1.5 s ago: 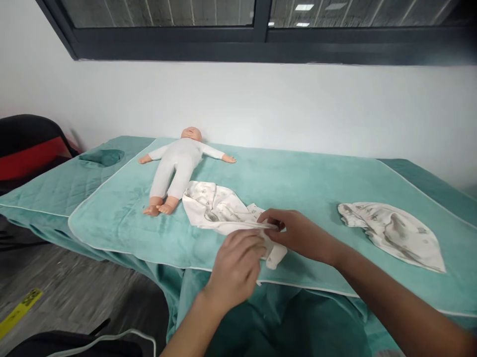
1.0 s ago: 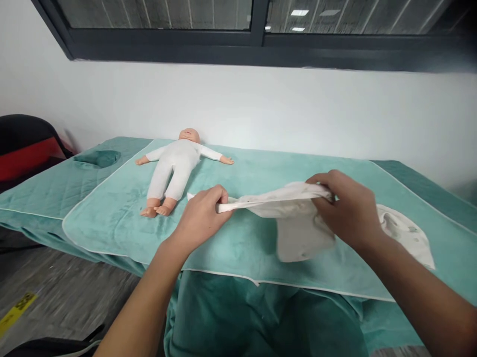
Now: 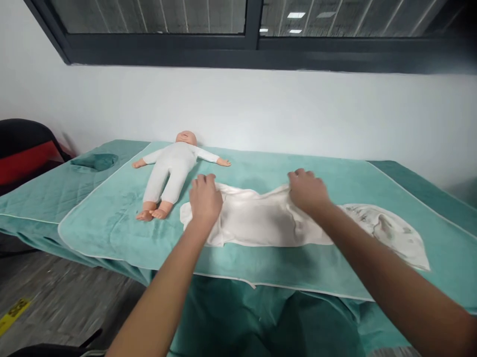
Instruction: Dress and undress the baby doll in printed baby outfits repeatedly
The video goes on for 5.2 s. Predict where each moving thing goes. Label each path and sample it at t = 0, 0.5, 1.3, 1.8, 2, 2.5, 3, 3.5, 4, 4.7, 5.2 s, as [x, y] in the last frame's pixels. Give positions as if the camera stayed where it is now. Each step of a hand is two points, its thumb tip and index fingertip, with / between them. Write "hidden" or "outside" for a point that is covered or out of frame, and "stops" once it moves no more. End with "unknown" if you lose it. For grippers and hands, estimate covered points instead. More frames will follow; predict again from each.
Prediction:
printed baby shirt: [257, 216] [255, 209] [256, 194] [259, 193] [255, 194] [254, 194] [254, 193] [255, 193] [255, 193] [255, 193] [257, 197]
left hand: [212, 191]/[216, 180] [233, 197]/[236, 188] [245, 179]/[239, 173] [241, 179]/[236, 174] [241, 179]/[236, 174] [241, 179]/[235, 176] [242, 182]/[236, 175] [244, 189]/[238, 181] [246, 209]/[247, 201] [237, 219]/[241, 218] [237, 222]/[241, 222]
right hand: [297, 187]/[289, 181] [268, 196]/[268, 185] [268, 180]/[269, 175] [278, 181]/[271, 176] [261, 180]/[259, 176] [253, 178]/[257, 171] [252, 180]/[257, 172] [251, 187]/[255, 177] [260, 216]/[258, 203] [292, 219]/[289, 220] [314, 194]/[320, 195]

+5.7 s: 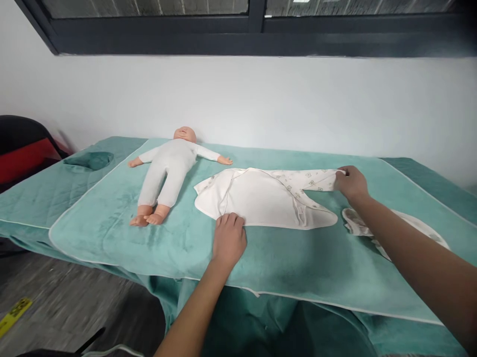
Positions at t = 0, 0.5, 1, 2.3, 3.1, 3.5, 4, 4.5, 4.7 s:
baby doll: [174, 160] [174, 160] [174, 160] [174, 160] [172, 165] [171, 160] [243, 171] [263, 186] [260, 191]
printed baby shirt: [261, 198] [261, 199] [261, 200] [261, 197] [287, 205] stops
left hand: [240, 228]/[244, 226] [239, 227]/[244, 225] [239, 227]/[244, 225] [192, 194]/[196, 184] [159, 219]/[151, 212] [163, 219]/[158, 214] [246, 266]/[240, 251] [273, 271]/[266, 258] [245, 233]/[244, 234]
right hand: [340, 173]/[338, 172] [326, 183]/[333, 183] [335, 182]/[337, 174] [234, 199]/[233, 188] [179, 142]/[187, 148] [179, 137]/[185, 143] [247, 134]/[244, 139] [266, 156]/[269, 148] [252, 156]/[252, 148]

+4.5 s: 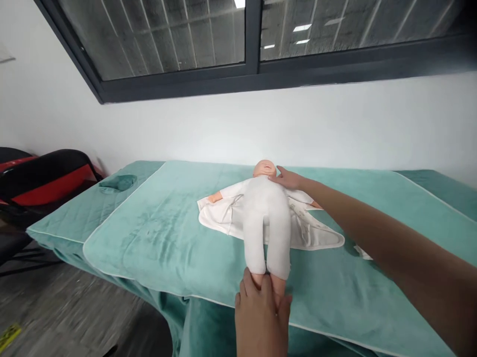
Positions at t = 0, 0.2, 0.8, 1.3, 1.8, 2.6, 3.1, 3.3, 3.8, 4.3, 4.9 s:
printed baby shirt: [297, 224] [297, 224] [244, 215] [241, 216] [243, 216] [236, 215] [229, 208] [227, 206] [229, 198] [241, 205] [245, 213]
left hand: [275, 294]/[268, 279] [246, 252]/[246, 253] [229, 202]/[225, 201] [218, 198]/[219, 197] [228, 200]/[229, 201] [230, 193]/[231, 195] [230, 199]/[230, 198] [226, 211]/[219, 208] [225, 197]/[224, 205] [236, 226]/[244, 212] [237, 241]/[234, 243]
right hand: [268, 176]/[271, 168] [254, 177]/[255, 169] [230, 188]/[231, 186] [230, 194]/[235, 192] [237, 187]/[237, 186] [276, 191]/[290, 181] [269, 194]/[278, 184] [269, 193]/[279, 183] [270, 194]/[285, 184] stops

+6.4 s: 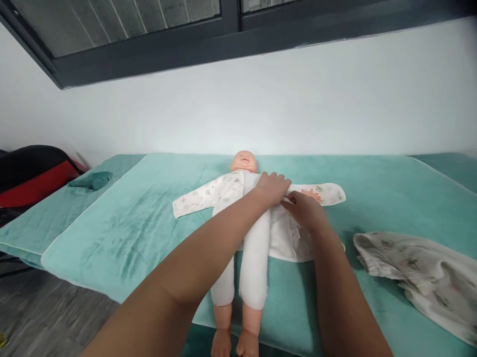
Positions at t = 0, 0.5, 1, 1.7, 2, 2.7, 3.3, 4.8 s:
baby doll: [250, 216] [231, 214] [235, 212] [239, 216] stops
printed baby shirt: [283, 226] [275, 218] [277, 210] [239, 213] [225, 215] [226, 213] [226, 213] [231, 216]
left hand: [282, 193]/[285, 187] [258, 185]/[268, 184] [263, 180]/[268, 172] [220, 190]/[225, 188] [200, 233]/[207, 229] [200, 235]/[208, 231] [201, 235]/[208, 232] [204, 234]/[207, 225]
right hand: [283, 202]/[287, 207] [305, 183]/[306, 193] [305, 178]/[294, 184] [266, 199]/[264, 204] unknown

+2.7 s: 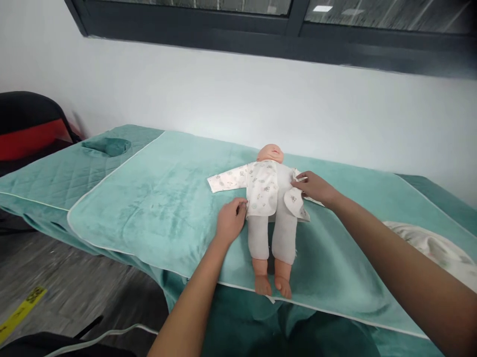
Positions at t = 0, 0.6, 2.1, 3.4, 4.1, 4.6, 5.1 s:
baby doll: [273, 196] [273, 196] [273, 196] [273, 196] [273, 196] [277, 193] [283, 184]
printed baby shirt: [267, 189] [268, 189] [279, 190] [282, 191] [281, 191] [282, 185] [285, 176]
left hand: [243, 205]/[248, 204] [244, 205]/[248, 205] [251, 204]/[249, 197] [250, 215]/[253, 197] [250, 213]/[254, 205] [265, 202]/[260, 185] [264, 194]/[260, 183]
right hand: [289, 185]/[295, 180] [301, 191]/[300, 188] [301, 205]/[305, 204] [313, 223]/[311, 222] [326, 228]/[324, 217] [302, 186]/[296, 183] [307, 203]/[308, 189]

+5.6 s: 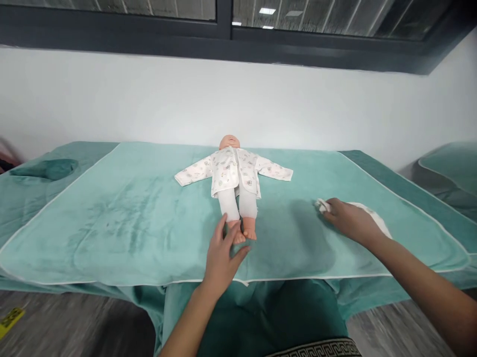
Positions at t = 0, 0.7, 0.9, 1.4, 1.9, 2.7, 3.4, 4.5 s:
printed baby pants: [359, 213] [212, 275] [211, 274] [208, 287] [220, 282] hidden [238, 311] [251, 276]
left hand: [245, 243]/[241, 222] [219, 252]/[214, 223] [200, 249]/[208, 230] [170, 240]/[200, 223] [157, 268]/[137, 259] [188, 219]/[176, 218] [231, 220]/[231, 210] [246, 246]/[243, 239]
right hand: [322, 211]/[325, 208] [233, 229]/[231, 197] [239, 251]/[225, 230] [248, 284]/[235, 260] [269, 229]/[269, 231] [257, 329]/[261, 297] [244, 262]/[236, 257] [259, 248]/[252, 243]

